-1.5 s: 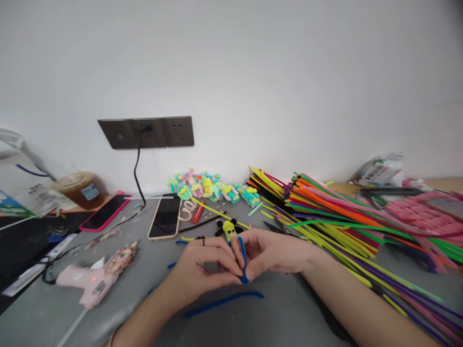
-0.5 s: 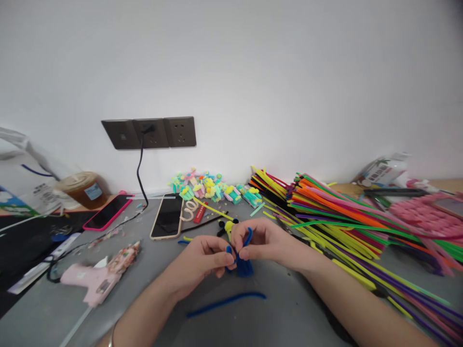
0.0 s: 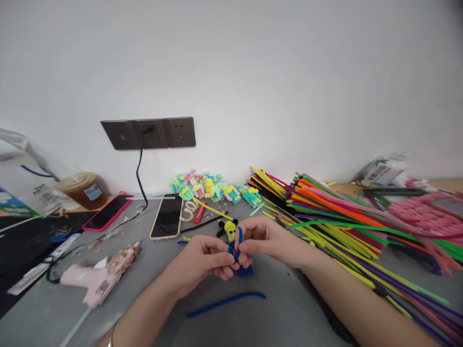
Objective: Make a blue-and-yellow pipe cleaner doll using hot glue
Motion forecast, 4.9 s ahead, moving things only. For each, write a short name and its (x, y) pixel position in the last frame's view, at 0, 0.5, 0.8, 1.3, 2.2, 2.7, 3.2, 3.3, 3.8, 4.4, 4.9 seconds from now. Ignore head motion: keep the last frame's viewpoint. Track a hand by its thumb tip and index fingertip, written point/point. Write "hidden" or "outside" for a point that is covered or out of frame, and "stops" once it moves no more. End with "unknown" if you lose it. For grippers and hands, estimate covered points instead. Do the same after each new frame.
short folded blue pipe cleaner: (237, 249) (236, 253) (239, 261) (236, 230) (229, 239) (226, 242) (236, 252) (239, 257) (245, 286) (244, 279) (240, 256)
left hand: (240, 258)/(235, 263) (244, 273)/(242, 275) (246, 285)/(241, 287) (240, 252)/(236, 249) (230, 239)/(226, 242) (227, 237)/(227, 243) (240, 260)/(237, 263) (245, 270)/(239, 272) (251, 311)/(246, 302) (254, 297)/(248, 295) (247, 268)/(241, 272)
right hand: (237, 249)/(240, 251) (232, 256)/(237, 253) (240, 278)/(238, 269) (230, 232)/(233, 234) (232, 244)/(232, 253) (230, 247)/(233, 256) (235, 259)/(238, 258) (238, 265)/(240, 263) (243, 302)/(246, 290) (243, 288)/(235, 278) (236, 259)/(236, 260)

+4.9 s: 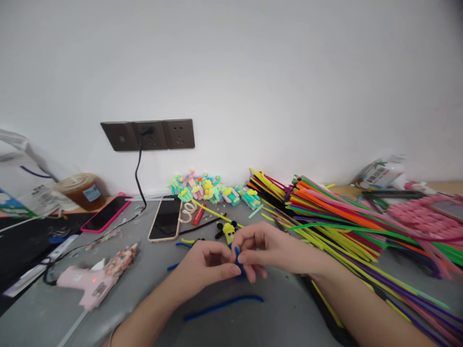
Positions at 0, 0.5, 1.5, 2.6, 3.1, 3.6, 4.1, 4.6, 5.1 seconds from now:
short folded blue pipe cleaner: (238, 258) (226, 240) (224, 239) (223, 239) (218, 266) (220, 271) (225, 269) (227, 271) (229, 272)
blue pipe cleaner: (224, 304) (224, 304) (224, 304) (224, 304) (224, 304) (224, 304) (224, 304) (222, 307) (230, 227)
left hand: (244, 271)/(239, 274) (230, 249)/(227, 256) (223, 242)/(226, 247) (220, 241)/(224, 242) (223, 269)/(228, 270) (221, 274)/(229, 265) (220, 270)/(228, 258) (214, 268)/(218, 271) (216, 236)/(215, 235)
right hand: (233, 261)/(234, 262) (223, 240)/(226, 233) (225, 236)/(224, 237) (226, 237)/(227, 241) (230, 223)/(230, 224) (231, 223)/(230, 223) (225, 242)/(229, 246) (232, 301)/(234, 306) (233, 233)/(234, 224)

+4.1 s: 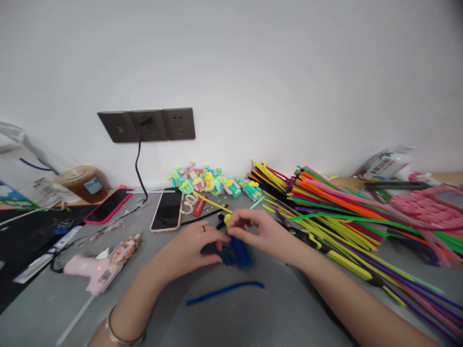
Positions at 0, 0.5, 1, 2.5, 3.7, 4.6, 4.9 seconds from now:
blue pipe cleaner: (225, 290) (223, 292) (234, 215) (256, 212) (267, 227) (261, 224) (250, 228)
left hand: (221, 258)/(229, 248) (215, 257)/(219, 260) (217, 226)/(216, 226) (221, 225)/(217, 227) (226, 230)/(220, 235) (231, 240)/(223, 244) (235, 252)/(228, 254)
right hand: (226, 232)/(229, 236) (232, 287)/(235, 292) (234, 222)/(235, 214) (233, 216)/(244, 217) (229, 237)/(233, 235) (234, 248)/(237, 243) (239, 258)/(240, 257)

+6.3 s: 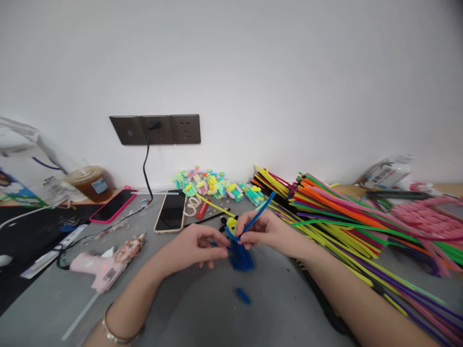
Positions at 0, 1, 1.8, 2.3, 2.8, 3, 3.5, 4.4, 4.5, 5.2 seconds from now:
blue pipe cleaner: (254, 220) (206, 194) (196, 196) (192, 201) (210, 203) (212, 203) (221, 206) (228, 206) stops
blue pipe cleaner: hidden (203, 242) (205, 242) (265, 210) (262, 210) (262, 210) (258, 218) (254, 212) (249, 210) (258, 211)
left hand: (231, 255)/(230, 251) (217, 216)/(211, 217) (214, 213)/(205, 216) (214, 213)/(204, 216) (221, 227)/(218, 222) (220, 226)/(218, 225) (217, 232)/(225, 229) (223, 236)/(229, 231) (222, 235)/(229, 231) (223, 232)/(227, 235)
right hand: (238, 239)/(238, 236) (224, 258)/(217, 266) (227, 252)/(217, 256) (231, 224)/(230, 226) (231, 221)/(232, 225) (234, 217)/(230, 227) (227, 231)/(233, 235) (226, 231)/(234, 230) (227, 228)/(230, 226) (230, 227)/(237, 227)

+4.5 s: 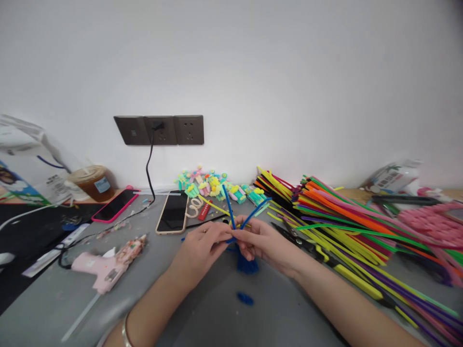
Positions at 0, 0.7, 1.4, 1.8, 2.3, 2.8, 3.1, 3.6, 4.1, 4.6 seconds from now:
blue pipe cleaner: (229, 209) (230, 206) (228, 209) (232, 205) (232, 203) (229, 203) (233, 208) (242, 217) (253, 229) (255, 240)
blue pipe cleaner: (253, 213) (263, 214) (265, 222) (267, 221) (273, 220) (273, 222) (274, 225) (284, 238) (282, 240) (272, 244)
left hand: (225, 237)/(233, 234) (226, 234)/(230, 237) (228, 239)/(232, 235) (231, 242)/(234, 232) (236, 240)/(230, 235) (231, 237)/(231, 238) (230, 237)/(230, 239) (234, 248)/(235, 251) (245, 271)/(248, 277) (253, 295)/(256, 302)
right hand: (231, 231)/(233, 229) (234, 230)/(241, 230) (233, 232)/(241, 239) (231, 231)/(242, 235) (231, 229)/(245, 233) (232, 234)/(243, 233) (239, 240)/(242, 234) (245, 255)/(246, 251) (250, 274)/(256, 276) (262, 296)/(264, 295)

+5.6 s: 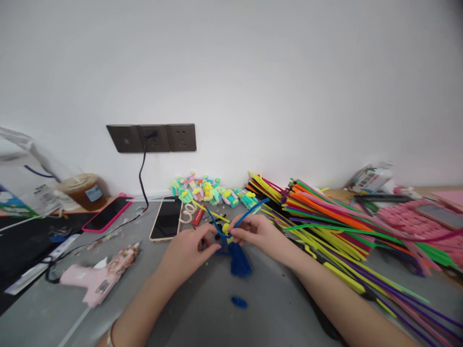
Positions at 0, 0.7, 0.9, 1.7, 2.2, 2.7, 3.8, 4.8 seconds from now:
blue pipe cleaner: (247, 214) (236, 219) (235, 228) (251, 227) (253, 228) (250, 223) (247, 252) (236, 240)
left hand: (219, 245)/(220, 238) (230, 249)/(223, 263) (235, 266)/(225, 278) (221, 237)/(219, 231) (221, 238)/(223, 235) (222, 237)/(223, 239) (223, 229)/(221, 236) (241, 266)/(233, 273)
right hand: (227, 232)/(229, 232) (227, 235)/(227, 237) (224, 249)/(225, 250) (225, 233)/(231, 234) (226, 233)/(231, 235) (226, 232)/(229, 235) (227, 243)/(224, 248) (232, 262)/(232, 256)

